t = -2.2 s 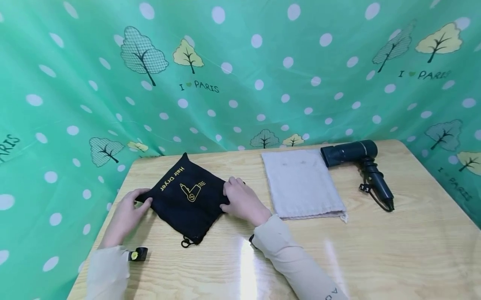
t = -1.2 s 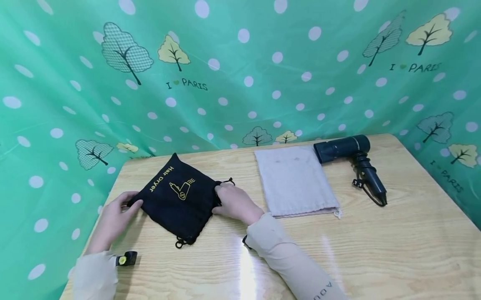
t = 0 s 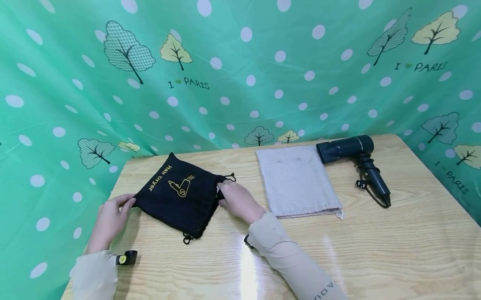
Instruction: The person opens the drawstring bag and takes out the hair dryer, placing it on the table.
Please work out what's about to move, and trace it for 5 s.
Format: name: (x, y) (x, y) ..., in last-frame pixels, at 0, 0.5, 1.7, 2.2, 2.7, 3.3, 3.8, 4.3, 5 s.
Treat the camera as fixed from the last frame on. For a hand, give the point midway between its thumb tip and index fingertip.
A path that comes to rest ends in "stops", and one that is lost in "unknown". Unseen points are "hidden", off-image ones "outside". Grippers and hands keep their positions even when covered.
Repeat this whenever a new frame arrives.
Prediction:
left hand: (129, 198) (126, 198) (132, 202) (127, 204) (135, 197) (139, 197) (135, 197) (134, 197) (142, 192)
right hand: (215, 195) (221, 193) (225, 190) (231, 192) (228, 192) (223, 193) (226, 192) (232, 191) (223, 188)

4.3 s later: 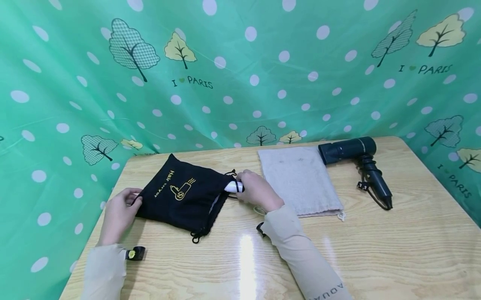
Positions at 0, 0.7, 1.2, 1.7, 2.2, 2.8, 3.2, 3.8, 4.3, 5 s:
left hand: (136, 195) (144, 190) (141, 195) (137, 196) (135, 196) (138, 193) (148, 183) (150, 176) (149, 176) (143, 176)
right hand: (234, 190) (225, 187) (226, 183) (228, 183) (233, 182) (228, 185) (228, 184) (227, 183) (226, 184) (231, 184)

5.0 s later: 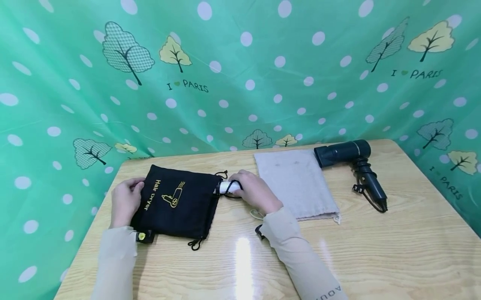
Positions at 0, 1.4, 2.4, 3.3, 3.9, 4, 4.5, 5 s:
white hair dryer: (225, 188) (220, 188) (217, 188) (217, 187) (214, 188) stops
left hand: (137, 180) (136, 178) (127, 183) (130, 183) (154, 186) (155, 188) stops

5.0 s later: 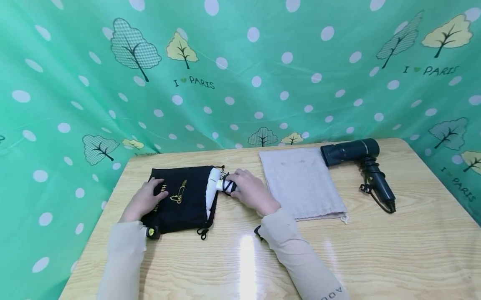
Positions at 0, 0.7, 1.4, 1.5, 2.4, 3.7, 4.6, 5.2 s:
black drawstring bag: (174, 198) (174, 198) (174, 199) (173, 198) (173, 200) (168, 201) (161, 202) (159, 202)
white hair dryer: (217, 185) (217, 185) (217, 186) (217, 185) (217, 185) (219, 180) (220, 177) (221, 175)
left hand: (160, 187) (159, 187) (176, 184) (176, 184) (172, 187) (163, 191) (154, 193) (166, 187)

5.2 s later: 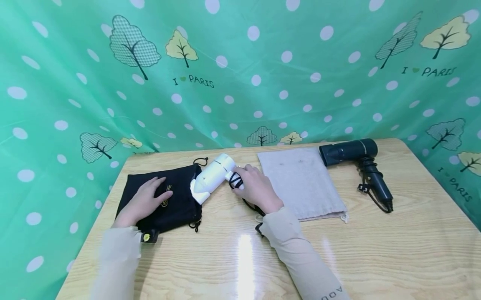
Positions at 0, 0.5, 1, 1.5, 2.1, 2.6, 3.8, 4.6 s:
white hair dryer: (220, 174) (220, 174) (222, 171) (225, 169) (231, 168) (236, 168) stops
left hand: (164, 186) (171, 192) (169, 193) (168, 193) (168, 194) (168, 194) (181, 194) (184, 198)
right hand: (230, 180) (231, 179) (232, 179) (233, 178) (237, 177) (240, 177) (239, 175) (194, 192)

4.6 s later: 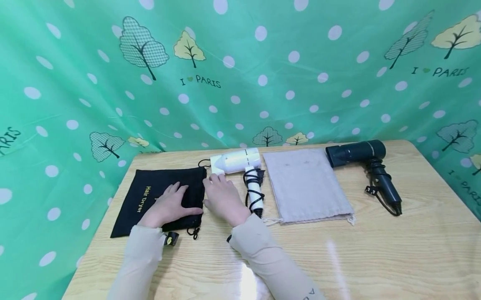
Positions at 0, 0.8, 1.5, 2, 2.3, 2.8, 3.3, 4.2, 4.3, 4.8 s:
black drawstring bag: (162, 201) (162, 200) (161, 198) (164, 194) (167, 192) (167, 192) (169, 190) (181, 187) stops
left hand: (190, 198) (190, 201) (187, 204) (179, 205) (175, 207) (175, 209) (175, 210) (165, 210) (165, 210) (161, 210)
right hand: (200, 192) (194, 204) (194, 207) (193, 210) (190, 212) (192, 206) (194, 210) (190, 217) (191, 218) (186, 221)

